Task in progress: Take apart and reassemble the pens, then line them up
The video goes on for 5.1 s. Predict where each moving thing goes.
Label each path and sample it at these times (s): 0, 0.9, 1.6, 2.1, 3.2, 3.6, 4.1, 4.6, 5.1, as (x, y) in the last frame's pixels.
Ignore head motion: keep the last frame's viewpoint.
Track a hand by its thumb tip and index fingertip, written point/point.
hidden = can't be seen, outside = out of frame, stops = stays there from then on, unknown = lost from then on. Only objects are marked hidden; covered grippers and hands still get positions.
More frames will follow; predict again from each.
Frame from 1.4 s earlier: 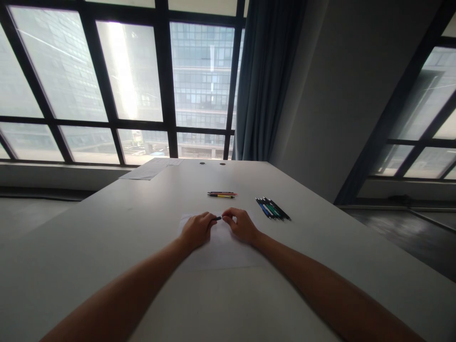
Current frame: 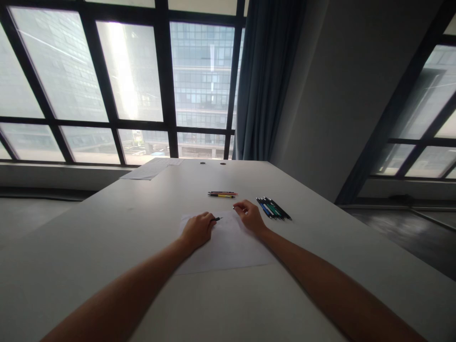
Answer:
white pen with black grip: (213, 219) (214, 219) (214, 218) (200, 221) (184, 224) (184, 223) (183, 223) (182, 225) (184, 221)
left hand: (214, 222)/(214, 222) (214, 222)/(214, 222) (214, 222)/(218, 217) (217, 221)/(213, 220) (218, 221)/(216, 222) (219, 222)/(217, 223) (219, 222)/(217, 222) (217, 223)/(216, 221) (214, 220)/(220, 212)
right hand: (235, 207)/(233, 207) (244, 211)/(238, 210) (226, 216)/(223, 218) (227, 219)/(225, 220) (223, 220)/(222, 221) (224, 219)/(223, 221) (225, 218)/(224, 220) (237, 214)/(239, 215) (234, 210)/(231, 209)

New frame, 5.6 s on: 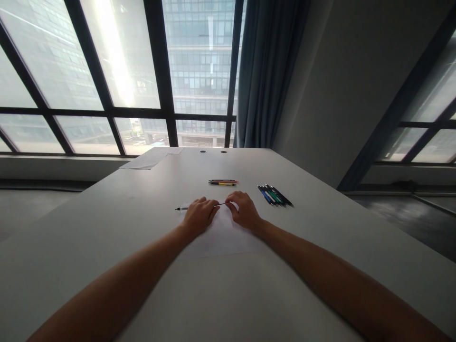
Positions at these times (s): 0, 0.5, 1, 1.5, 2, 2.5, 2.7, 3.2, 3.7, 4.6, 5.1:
white pen with black grip: (185, 208) (183, 208) (181, 208) (183, 206) (213, 207) (204, 198) (205, 201) (207, 203) (207, 201) (205, 206) (206, 207)
left hand: (218, 207)/(218, 206) (215, 203)/(213, 205) (212, 200)/(210, 203) (203, 207)/(211, 196) (217, 207)/(222, 203) (213, 198)/(204, 198) (214, 199)/(207, 200) (215, 204)/(212, 202) (212, 203)/(212, 202) (212, 206)/(210, 205) (200, 203)/(209, 199)
right hand: (228, 203)/(226, 205) (236, 199)/(235, 199) (233, 201)/(232, 203) (237, 206)/(238, 206) (231, 205)/(227, 198) (228, 202)/(227, 202) (231, 198)/(228, 198) (234, 195)/(231, 198) (231, 199)/(229, 201) (231, 203)/(229, 202) (246, 190)/(245, 190)

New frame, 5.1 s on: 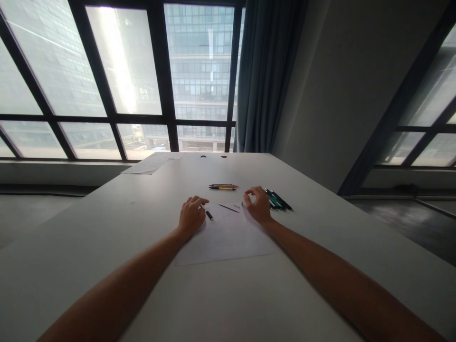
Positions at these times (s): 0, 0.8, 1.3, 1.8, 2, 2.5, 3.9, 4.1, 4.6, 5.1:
white pen with black grip: (207, 212) (206, 206) (203, 204) (211, 208) (211, 204) (208, 203) (206, 208) (206, 208) (214, 209) (215, 207)
thin pen refill: (229, 208) (227, 203) (227, 201) (223, 206) (222, 200) (217, 201) (220, 207) (220, 207) (224, 204) (229, 202)
left hand: (200, 208)/(209, 204) (207, 207)/(211, 207) (206, 204)/(209, 203) (213, 209)/(218, 208) (210, 206)/(216, 203) (216, 207)/(211, 203) (217, 209)/(210, 210) (218, 209)/(212, 210) (216, 211)/(219, 209) (216, 210)/(218, 208)
right hand: (246, 194)/(245, 194) (237, 204)/(236, 206) (238, 200)/(236, 203) (229, 207)/(222, 204) (233, 204)/(230, 199) (236, 204)/(235, 205) (227, 208)/(224, 210) (226, 208)/(223, 210) (223, 211)/(224, 206) (238, 199)/(234, 199)

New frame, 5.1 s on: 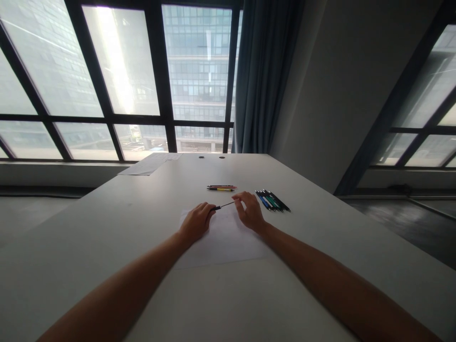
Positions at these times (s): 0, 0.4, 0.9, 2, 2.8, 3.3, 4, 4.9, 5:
white pen with black grip: (213, 209) (212, 209) (213, 207) (212, 211) (215, 211) (214, 212) (219, 211) (235, 209) (236, 210)
right hand: (235, 200)/(232, 200) (228, 207)/(229, 211) (242, 202)/(238, 199) (227, 208)/(224, 209) (224, 211)/(224, 212) (224, 211)/(224, 211) (225, 209)/(227, 215) (221, 216)/(230, 212) (219, 219)/(231, 215)

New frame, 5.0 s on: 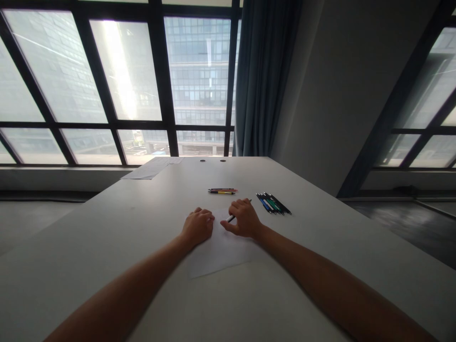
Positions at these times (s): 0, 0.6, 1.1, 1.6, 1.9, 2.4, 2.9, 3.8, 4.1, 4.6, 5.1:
white pen with black grip: (237, 214) (236, 215) (234, 217) (243, 202) (246, 205) (245, 206) (247, 205) (230, 202) (229, 202) (231, 208) (282, 201)
right hand: (220, 223)/(232, 219) (219, 224)/(232, 220) (219, 230)/(231, 222) (238, 194)/(234, 202) (231, 205)/(233, 206) (234, 214)/(237, 215) (234, 210)/(237, 213) (248, 184)/(231, 199) (247, 185)/(231, 199) (240, 208)/(238, 207) (285, 203)/(284, 202)

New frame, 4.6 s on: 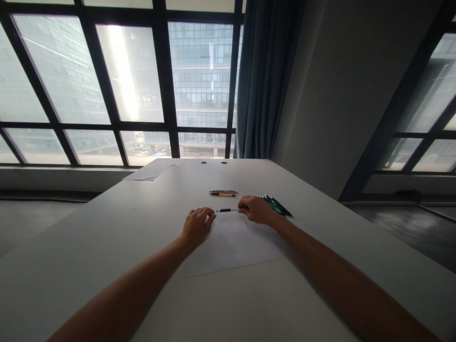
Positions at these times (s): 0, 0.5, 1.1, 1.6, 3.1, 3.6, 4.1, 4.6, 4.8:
white pen with black grip: (232, 210) (284, 204) stops
yellow pen with black grip: (224, 195) (224, 195) (224, 195) (223, 195) (217, 210) stops
right hand: (241, 210)/(239, 210) (286, 206)/(286, 205) (274, 197)/(272, 197) (233, 196)/(233, 196) (235, 216)/(230, 212) (229, 215)/(226, 213) (232, 215)/(228, 212) (230, 214)/(229, 212) (230, 208)/(230, 213)

